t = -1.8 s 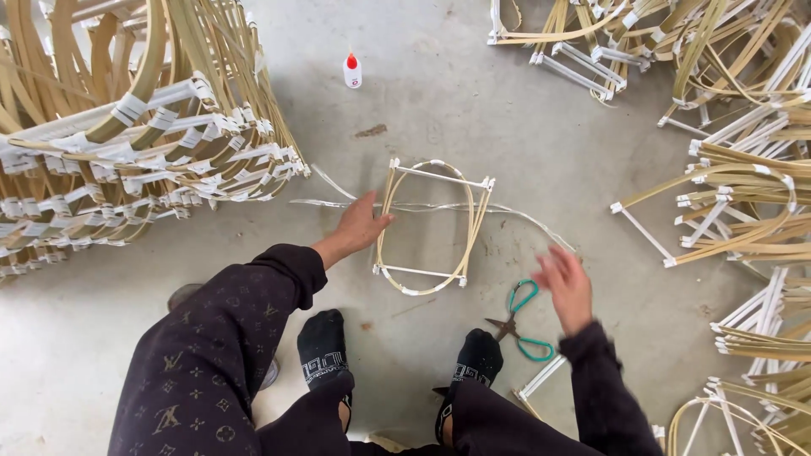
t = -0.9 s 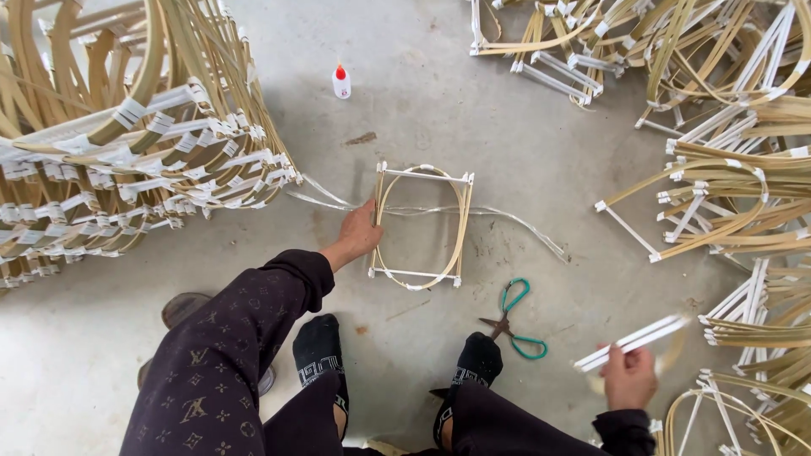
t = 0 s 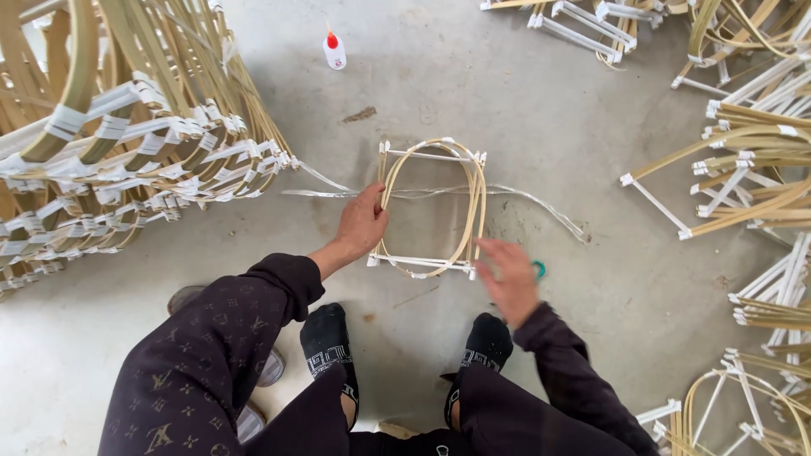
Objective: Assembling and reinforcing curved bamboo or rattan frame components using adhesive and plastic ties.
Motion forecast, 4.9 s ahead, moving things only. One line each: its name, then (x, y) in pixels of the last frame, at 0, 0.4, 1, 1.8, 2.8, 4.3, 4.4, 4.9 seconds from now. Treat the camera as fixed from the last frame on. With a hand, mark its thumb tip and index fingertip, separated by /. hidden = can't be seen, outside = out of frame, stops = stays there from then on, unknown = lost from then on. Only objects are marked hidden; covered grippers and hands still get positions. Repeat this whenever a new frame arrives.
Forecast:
U-shaped bamboo frame: hidden hidden outside (754, 419) (461, 155) (452, 194) (447, 196) (436, 195)
knife with wooden handle: hidden (512, 384) (600, 315) (611, 280) stops
left hand: (383, 212)/(382, 187) (390, 205)/(382, 176) (383, 202)/(378, 178) (421, 192)/(418, 167) (390, 183)/(396, 153) (377, 158)/(397, 165) (380, 160)/(400, 171) (388, 196)/(381, 165)
right hand: (474, 265)/(477, 240) (523, 393)/(530, 374) (626, 352)/(665, 346) (706, 364)/(715, 360) (529, 191)/(513, 170) (528, 187)/(514, 170) (513, 187)/(497, 181) (656, 274)/(659, 264)

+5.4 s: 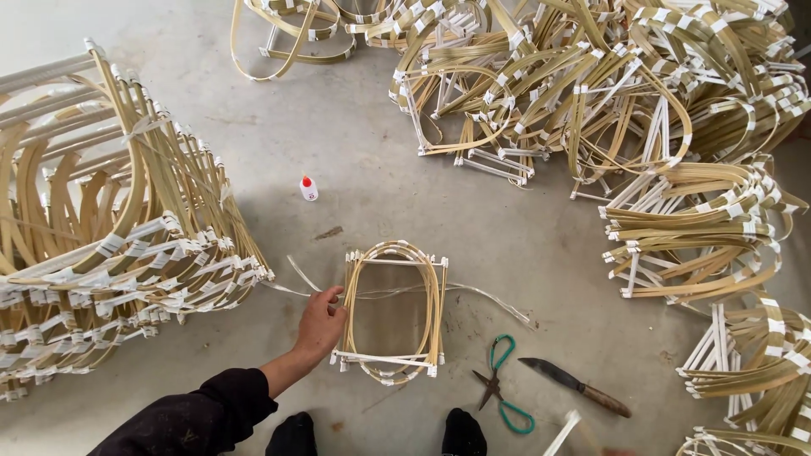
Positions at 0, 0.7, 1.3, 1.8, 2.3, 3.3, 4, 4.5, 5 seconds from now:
U-shaped bamboo frame: (501, 364) (410, 285) (407, 306) (407, 306) (407, 306) hidden hidden hidden hidden
bunch of loose bamboo frames: (691, 243) (691, 243) (692, 234) (694, 246) (589, 228) (532, 227) hidden hidden hidden
U-shaped bamboo frame: hidden hidden hidden hidden hidden (420, 286) (402, 305) hidden hidden
U-shaped bamboo frame: hidden hidden hidden hidden hidden (509, 225) (525, 234) (402, 308) (405, 312)
left hand: (343, 308)/(340, 288) (356, 316)/(348, 289) (342, 317)/(343, 299) (334, 319)/(336, 307) (340, 310)/(342, 298) (356, 288)/(363, 280) (362, 317)/(350, 276) (349, 285)/(355, 284) (364, 299)/(357, 267)

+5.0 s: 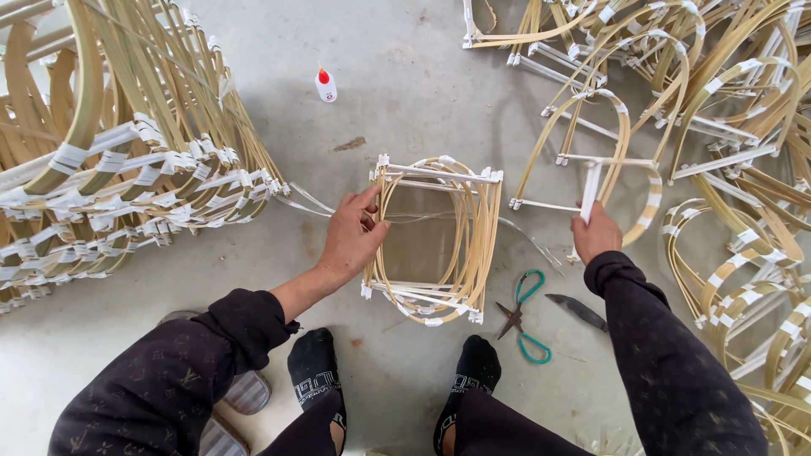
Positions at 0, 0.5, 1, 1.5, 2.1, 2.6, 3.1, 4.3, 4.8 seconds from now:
stack of U-shaped bamboo frames: (432, 239) (432, 239) (432, 239) (432, 239) (445, 233) (447, 223) (438, 225) (399, 280) (399, 280)
U-shaped bamboo frame: (621, 203) (436, 232) (433, 228) (437, 227) hidden hidden hidden hidden hidden
U-shaped bamboo frame: (569, 155) (569, 155) (568, 156) (557, 117) (453, 231) (450, 222) (447, 224) hidden hidden
clear plastic tie strip: (408, 219) (408, 219) (408, 219) (408, 219) (408, 219) (408, 219) (408, 219) (316, 211) (330, 191)
left hand: (387, 224)/(382, 185) (378, 191)/(386, 183) (388, 212)/(388, 184) (370, 191)/(377, 183) (400, 209)/(392, 180) (391, 196)/(383, 188) (376, 199)/(404, 202) (362, 210)/(364, 205) (361, 218)/(370, 206)
right hand: (570, 224)/(584, 210) (445, 314)/(427, 283) (588, 181)/(634, 156) (578, 196)/(594, 180) (531, 241)/(528, 209) (504, 216)/(474, 215) (523, 210)/(499, 197) (413, 213)/(414, 204) (410, 213)/(411, 205)

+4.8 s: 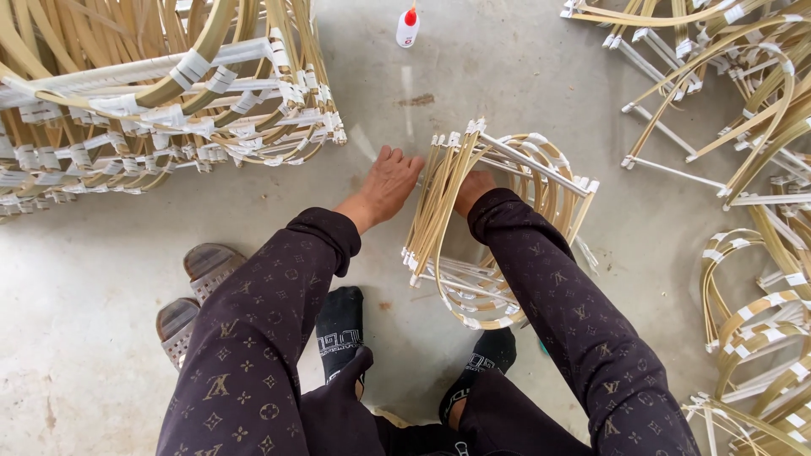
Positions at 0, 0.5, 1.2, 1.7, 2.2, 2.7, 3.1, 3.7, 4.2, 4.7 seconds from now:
clear plastic tie strip: (367, 146) (391, 206) (368, 238) (362, 207) (367, 214) (409, 238) (425, 246) (420, 258) (416, 242) (442, 261)
left hand: (398, 182)/(411, 171) (356, 202)/(358, 201) (318, 244)/(317, 241) (323, 211)/(324, 209) (317, 226)/(322, 226) (347, 254)/(367, 241) (380, 263)/(379, 271) (387, 261)/(393, 267) (423, 236)/(431, 235) (439, 256)/(447, 247)
right hand: (445, 188)/(447, 179) (476, 222)/(475, 219) (439, 218)/(442, 218) (445, 194)/(446, 195) (451, 199)/(454, 199) (458, 236)/(461, 238) (475, 225)/(459, 218) (445, 255)/(437, 243) (428, 241)/(411, 227) (446, 254)/(429, 228)

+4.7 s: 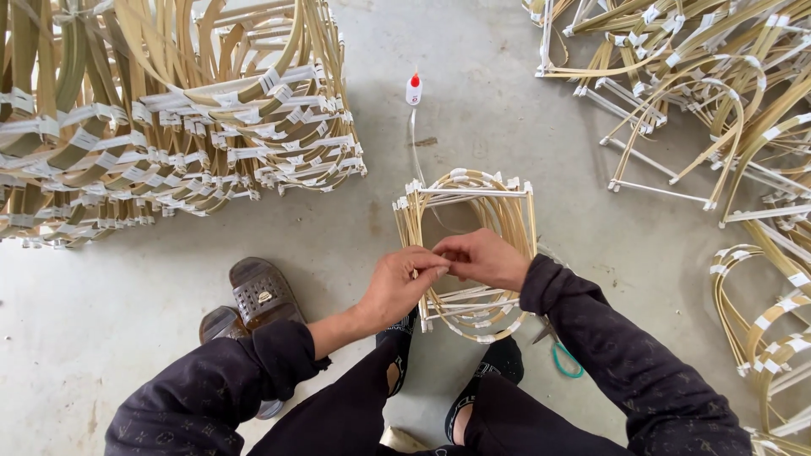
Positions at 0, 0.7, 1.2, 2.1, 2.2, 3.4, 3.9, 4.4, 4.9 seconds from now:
clear plastic tie strip: (437, 263) (429, 244) (425, 256) (424, 248) (428, 245) (414, 247) (410, 252) (414, 255) (430, 242)
left hand: (439, 270)/(445, 264) (398, 255)/(406, 260) (407, 251)/(402, 270) (420, 242)/(423, 254) (425, 249)/(430, 249) (406, 253)/(404, 251) (407, 258)/(401, 254) (409, 262)/(395, 266) (447, 268)/(431, 254)
right hand: (445, 270)/(429, 251) (456, 222)/(457, 229) (455, 217)/(456, 227) (412, 261)/(413, 253) (413, 259)/(414, 253) (418, 248)/(420, 246) (417, 255)/(410, 258) (422, 252)/(419, 245) (465, 232)/(463, 214)

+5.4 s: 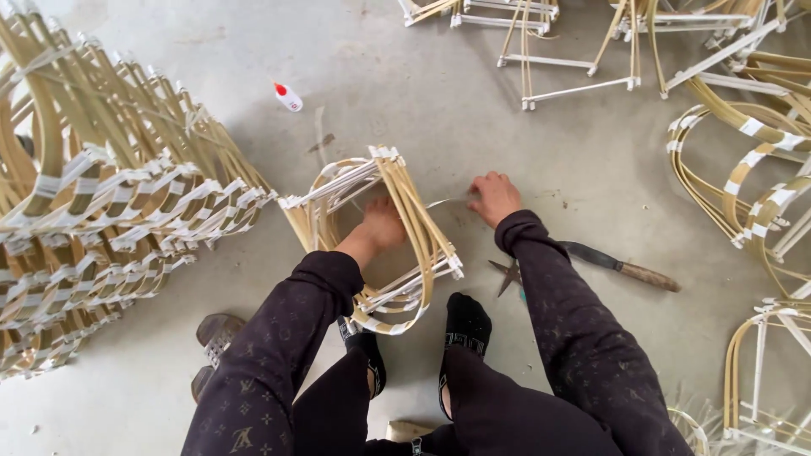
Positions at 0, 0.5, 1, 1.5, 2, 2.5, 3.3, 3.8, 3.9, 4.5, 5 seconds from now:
clear plastic tie strip: (441, 203) (461, 195) (403, 224) (423, 190) (438, 212) (465, 261) (447, 248) (445, 239) (443, 236) (447, 254) (454, 250)
left hand: (406, 231)/(403, 211) (390, 237)/(388, 233) (366, 247)/(360, 265) (427, 229)/(425, 200) (434, 237)/(438, 233) (457, 271)/(457, 273) (433, 290)/(443, 283) (436, 274)/(447, 274) (438, 278)/(448, 280) (426, 248)/(426, 272) (434, 252)/(431, 273)
right hand: (469, 202)/(472, 188) (509, 171)/(504, 169) (433, 193)/(430, 188) (440, 208)/(438, 199) (451, 194)/(445, 180) (462, 283)/(455, 263) (456, 229)/(450, 234) (452, 211)/(450, 219) (452, 206)/(449, 214) (487, 205)/(487, 226) (493, 204)/(494, 223)

